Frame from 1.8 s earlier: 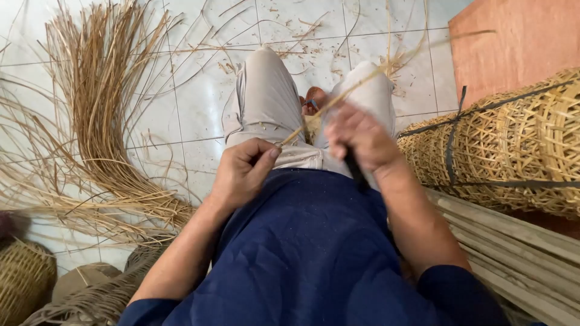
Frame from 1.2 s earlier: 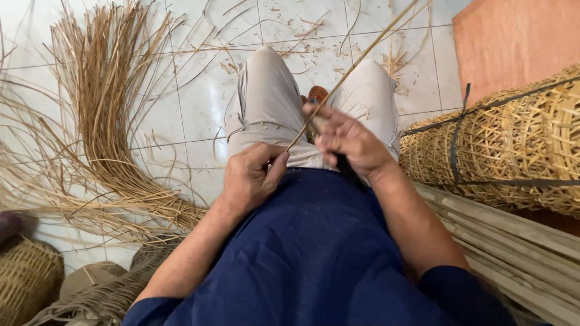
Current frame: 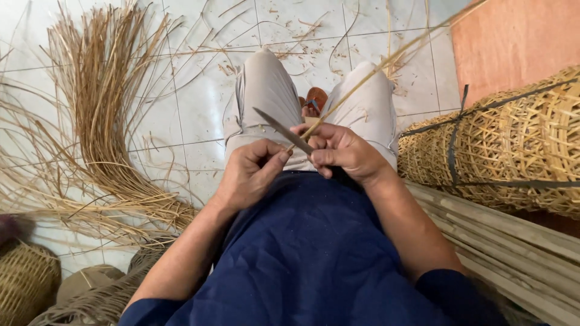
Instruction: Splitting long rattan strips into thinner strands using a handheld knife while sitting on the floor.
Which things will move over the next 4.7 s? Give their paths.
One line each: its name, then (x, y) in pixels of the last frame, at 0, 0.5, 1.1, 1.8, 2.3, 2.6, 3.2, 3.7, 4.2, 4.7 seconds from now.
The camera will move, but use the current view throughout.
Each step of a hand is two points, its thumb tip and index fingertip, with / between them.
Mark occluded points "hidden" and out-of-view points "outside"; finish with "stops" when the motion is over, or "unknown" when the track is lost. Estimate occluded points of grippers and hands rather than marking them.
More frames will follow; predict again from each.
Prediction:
black-handled knife: (304, 146) (338, 127) (289, 155) (282, 150) (273, 146) (273, 141) (274, 139) (275, 139) (285, 154) (340, 106)
long thin rattan strip: (353, 89) (372, 86) (364, 94) (338, 73) (311, 80) (300, 84) (293, 102) (282, 104) (285, 106) (298, 106)
left hand: (284, 155)/(287, 159) (284, 159)/(291, 158) (285, 154)/(292, 151) (294, 153)/(298, 156) (282, 152)/(287, 154) (278, 149)/(280, 153) (280, 148)/(281, 154) (282, 145)/(285, 154) (279, 148)/(286, 162) (268, 159)/(278, 168)
right hand: (312, 156)/(296, 126) (341, 134)/(327, 102) (300, 166)/(285, 132) (295, 164)/(281, 124) (289, 162)/(284, 119) (289, 157)/(284, 115) (288, 156)/(283, 117) (291, 155)/(287, 113) (296, 170)/(290, 117) (338, 113)/(340, 84)

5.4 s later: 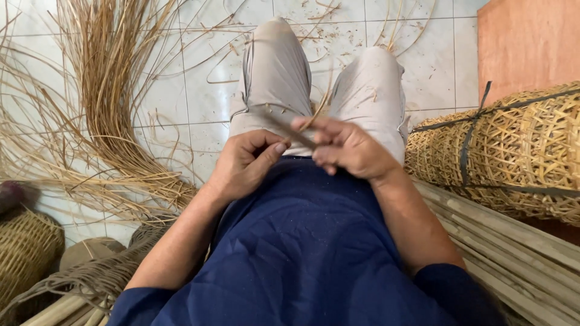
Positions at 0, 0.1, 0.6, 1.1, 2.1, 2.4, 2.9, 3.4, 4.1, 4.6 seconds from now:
black-handled knife: (302, 139) (307, 135) (339, 125) (315, 126) (341, 138) (335, 134) (308, 136) (301, 133) (291, 126) (291, 130)
long thin rattan strip: (324, 98) (323, 96) (335, 88) (341, 79) (360, 107) (356, 101) (334, 78) (330, 76) (317, 78) (324, 82)
left hand: (282, 145)/(288, 148) (283, 148)/(289, 152) (287, 146)/(293, 151) (289, 143)/(296, 147) (290, 155)/(298, 164) (290, 152)/(297, 161) (296, 141)/(304, 143) (311, 145)/(312, 142) (304, 130)/(306, 140) (305, 136)/(304, 145)
right hand: (316, 155)/(300, 119) (320, 148)/(305, 117) (336, 128)/(326, 92) (323, 141)/(309, 104) (346, 156)/(324, 124) (336, 146)/(327, 122) (319, 151)/(306, 112) (312, 148)/(303, 112) (306, 144)/(304, 101) (306, 148)/(302, 101)

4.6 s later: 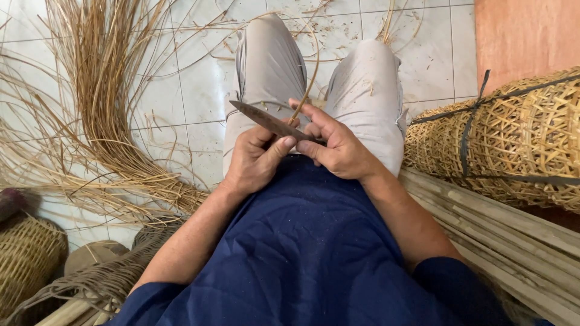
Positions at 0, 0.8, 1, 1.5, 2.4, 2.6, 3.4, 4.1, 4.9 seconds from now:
black-handled knife: (283, 129) (284, 125) (282, 132) (279, 135) (354, 93) (294, 147) (301, 121) (294, 125) (292, 131)
long thin rattan strip: (313, 80) (309, 87) (309, 79) (311, 85) (350, 77) (333, 80) (324, 75) (326, 76) (329, 70)
left hand: (296, 136)/(296, 145) (288, 136)/(288, 140) (295, 141)/(295, 144) (291, 143)/(284, 153) (275, 141)/(284, 139) (283, 142)/(291, 147) (299, 145)/(300, 130) (302, 138)/(310, 143) (286, 138)/(290, 146)
right hand: (299, 147)/(292, 100) (298, 141)/(296, 101) (300, 149)/(301, 105) (294, 148)/(279, 121) (354, 102)/(341, 72) (309, 160)/(291, 123) (312, 138)/(301, 101) (307, 142)/(312, 79) (304, 145)/(307, 94)

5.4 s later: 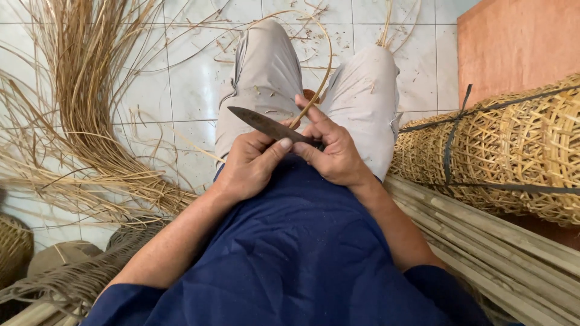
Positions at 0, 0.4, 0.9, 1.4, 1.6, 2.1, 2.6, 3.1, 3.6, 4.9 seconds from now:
black-handled knife: (279, 131) (276, 135) (278, 132) (291, 145) (316, 127) (330, 132) (354, 133) (334, 129) (321, 125) (363, 120)
long thin rattan strip: (327, 74) (325, 77) (325, 80) (322, 92) (322, 95) (340, 96) (377, 64) (362, 32) (385, 41) (391, 13)
left hand: (290, 137)/(300, 144) (287, 142)/(294, 147) (285, 144)/(280, 155) (281, 153)/(294, 155) (279, 152)/(294, 141) (298, 146)/(308, 142) (284, 147)/(288, 149) (284, 131)/(290, 132) (294, 133)/(297, 133) (293, 129)/(297, 130)
right hand: (295, 148)/(301, 96) (292, 149)/(294, 104) (293, 145)/(299, 125) (306, 158)/(297, 134) (320, 135)/(315, 113) (331, 135)/(323, 106) (347, 123)/(339, 97) (336, 134)/(324, 110) (323, 135)/(313, 103) (355, 91)/(345, 58)

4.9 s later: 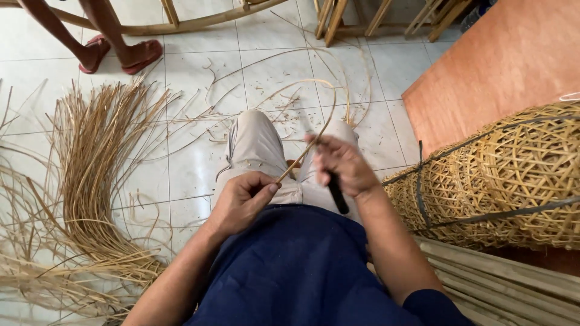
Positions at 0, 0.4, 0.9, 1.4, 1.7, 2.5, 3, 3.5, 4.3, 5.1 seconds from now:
black-handled knife: (330, 177) (297, 171) (329, 183) (329, 180) (300, 172) (286, 168) (280, 171) (278, 174) (274, 168) (352, 127)
long thin rattan strip: (333, 104) (321, 108) (329, 109) (332, 116) (344, 107) (317, 105) (312, 100) (313, 102) (308, 109) (319, 115)
left hand: (276, 188)/(279, 188) (271, 179)/(275, 179) (272, 184)/(279, 181) (268, 185)/(275, 179) (273, 181)/(278, 178) (274, 172)/(284, 172) (283, 175)/(285, 182) (279, 172)/(283, 184) (275, 172)/(274, 182) (258, 190)/(271, 174)
right hand: (320, 156)/(309, 134) (305, 183)/(294, 153) (314, 168)/(307, 140) (315, 172)/(306, 145) (304, 179)/(291, 151) (295, 182)/(290, 139) (289, 186)/(281, 150) (286, 186)/(282, 149) (282, 182)/(288, 156) (358, 111)/(349, 106)

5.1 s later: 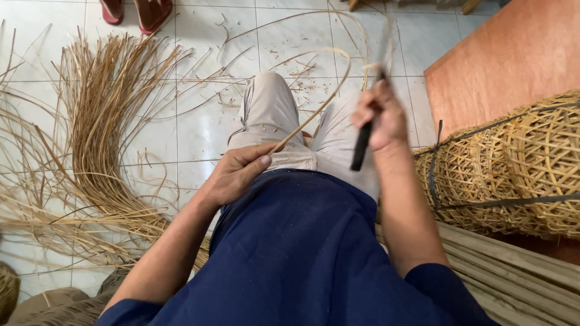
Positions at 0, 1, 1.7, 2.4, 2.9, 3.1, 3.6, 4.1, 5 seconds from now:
black-handled knife: (374, 100) (299, 149) (290, 134) (343, 140) (295, 144) (309, 136) (301, 139) (351, 129) (292, 147)
long thin rattan strip: (343, 81) (351, 80) (337, 69) (351, 67) (345, 73) (338, 71) (366, 66) (365, 59) (338, 69)
left hand: (270, 159)/(284, 143) (284, 148)/(294, 153) (295, 140)/(301, 148) (285, 147)/(290, 149) (280, 142)/(284, 148) (280, 150)/(286, 151) (279, 150)/(282, 156) (276, 155)/(281, 158) (287, 144)/(294, 153)
right hand: (383, 81)/(374, 75) (306, 159)/(293, 129) (299, 151)/(292, 120) (336, 120)/(328, 90) (302, 156)/(291, 131) (311, 140)/(303, 118) (309, 149)/(299, 122) (345, 113)/(338, 82) (302, 159)/(296, 119)

